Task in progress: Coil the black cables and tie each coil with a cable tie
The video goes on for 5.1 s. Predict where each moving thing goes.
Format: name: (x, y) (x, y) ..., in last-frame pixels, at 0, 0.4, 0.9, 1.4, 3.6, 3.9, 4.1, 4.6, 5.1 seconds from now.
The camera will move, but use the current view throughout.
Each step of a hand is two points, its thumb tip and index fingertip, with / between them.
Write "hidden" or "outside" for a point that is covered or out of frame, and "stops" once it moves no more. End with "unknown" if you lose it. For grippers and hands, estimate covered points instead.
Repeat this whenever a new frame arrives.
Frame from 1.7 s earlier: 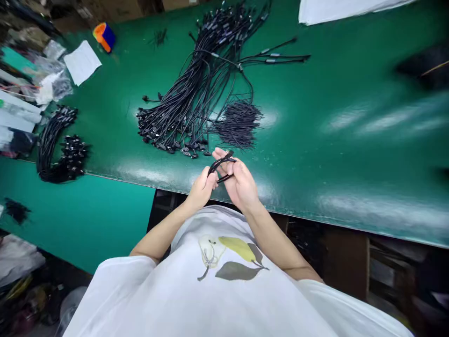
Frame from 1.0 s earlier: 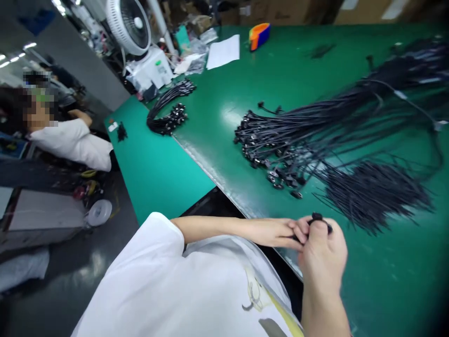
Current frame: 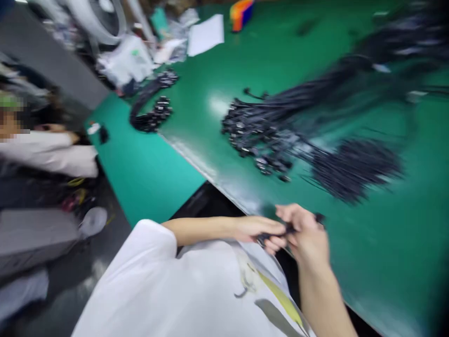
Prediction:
black cable with connectors: (289, 229) (370, 259) (382, 234) (367, 222) hidden outside outside (353, 248) (387, 265)
thin black cable tie: hidden hidden (341, 199) (313, 217) hidden hidden hidden (299, 233) (312, 237)
left hand: (291, 235)/(285, 242) (311, 246)/(287, 249) (301, 215)/(288, 220) (302, 214)/(298, 205) unknown
right hand: (297, 211)/(293, 229) (307, 223)/(296, 229) (341, 200)/(335, 200) (314, 214)/(313, 214) (315, 223)/(316, 230) (307, 222)/(306, 232) (326, 229)/(321, 241) (304, 239)/(299, 243) (331, 238)/(324, 235)

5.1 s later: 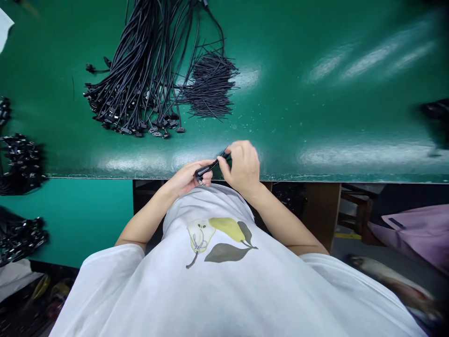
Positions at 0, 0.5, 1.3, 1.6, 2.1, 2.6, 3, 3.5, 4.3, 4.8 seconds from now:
black cable with connectors: (212, 166) (212, 168) (218, 170) (212, 181) (211, 193) (391, 116) (405, 119) (422, 123) stops
black cable with connectors: hidden hidden hidden hidden hidden hidden hidden (208, 160) (116, 137) (205, 145)
left hand: (209, 165)/(215, 164) (213, 176)/(214, 160) (217, 184)/(212, 178) (212, 194)/(213, 195) (207, 200)/(217, 196) (165, 118)/(163, 116) (166, 110)/(170, 112) (165, 211)/(176, 220) (90, 240)/(96, 218) unknown
right hand: (219, 157)/(220, 156) (220, 171)/(224, 167) (222, 169)/(216, 162) (222, 177)/(218, 169) (224, 192)/(214, 184) (391, 133)/(400, 126) (373, 123)/(384, 110) (165, 92)/(168, 98) outside/(165, 2) (354, 108)/(319, 114)

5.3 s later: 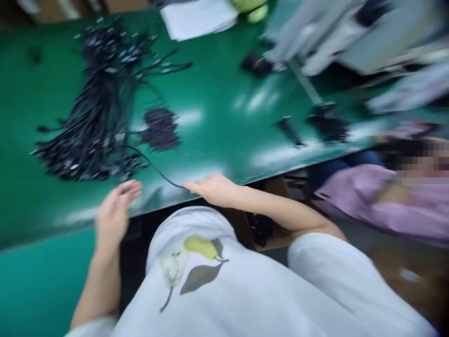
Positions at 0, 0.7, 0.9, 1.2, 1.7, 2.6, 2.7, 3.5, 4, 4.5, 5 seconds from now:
black cable with connectors: (160, 172) (134, 178) (130, 177) (138, 199) (144, 187) (157, 202) (157, 203) (159, 190) (137, 189) (146, 187) (155, 192)
thin black cable tie: hidden hidden hidden hidden hidden hidden hidden hidden (173, 151) (156, 189) (159, 189)
left hand: (141, 313)/(166, 284) (105, 198)/(108, 191) (105, 195)/(112, 183) (144, 200)/(154, 192) (148, 194)/(154, 205) (171, 206)/(179, 204) (165, 204)/(180, 206) (171, 192)/(179, 198) (147, 191)/(154, 198) (156, 188)/(164, 185) (164, 197)/(167, 203)
right hand: (199, 188)/(182, 184) (191, 170)/(189, 167) (195, 178)/(193, 175) (166, 216)/(173, 215) (162, 182)/(169, 191) (164, 174)/(164, 191) (162, 173)/(164, 191) (168, 160)/(166, 180) (172, 152)/(174, 152) (168, 194)/(166, 195) (164, 202)/(161, 200)

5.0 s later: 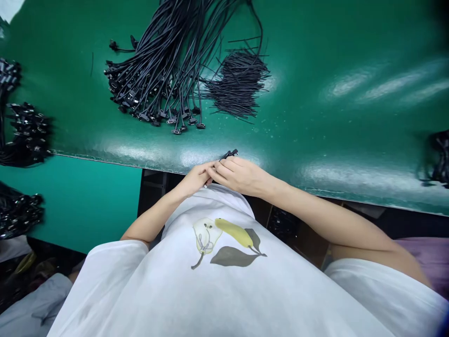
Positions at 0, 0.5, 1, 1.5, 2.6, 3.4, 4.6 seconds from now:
black cable with connectors: (222, 162) (226, 165) (224, 156) (220, 154) (331, 146) (435, 161) hidden
black cable with connectors: hidden hidden hidden hidden hidden (183, 116) (108, 17)
left hand: (220, 169)/(217, 176) (223, 171)/(222, 177) (219, 172)/(223, 182) (221, 180)/(226, 185) (199, 125)/(195, 115) (178, 115)/(174, 130) (25, 188)/(59, 184)
right hand: (218, 174)/(213, 170) (221, 171)/(224, 174) (226, 155)/(229, 165) (224, 154)/(227, 163) (321, 155)/(326, 146) (286, 131)/(298, 106) outside

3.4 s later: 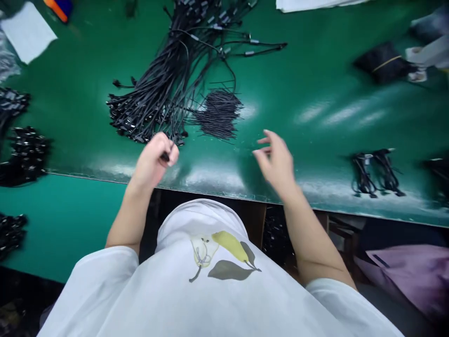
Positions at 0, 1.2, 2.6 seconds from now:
black cable with connectors: (170, 140) (116, 79) (182, 151)
left hand: (166, 140)/(163, 150) (21, 202)/(54, 199) (121, 162)/(127, 174)
right hand: (259, 152)/(265, 132) (216, 29)/(207, 58) (255, 140)/(252, 142)

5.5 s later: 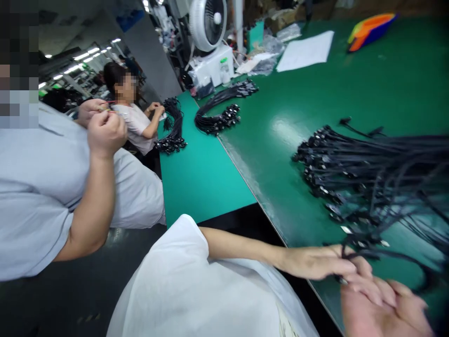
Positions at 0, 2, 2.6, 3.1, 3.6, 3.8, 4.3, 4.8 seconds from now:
black cable with connectors: (382, 257) (318, 302) (357, 315) (357, 328) (337, 323) (316, 320) (371, 284) (376, 296)
thin black cable tie: hidden hidden hidden hidden hidden hidden outside (356, 279)
left hand: (349, 260)/(361, 283) (347, 305)/(343, 328) (354, 315)/(349, 335) (348, 330)/outside (345, 325)/outside outside/(317, 334) (379, 294)/(356, 292) (389, 311)/(388, 302)

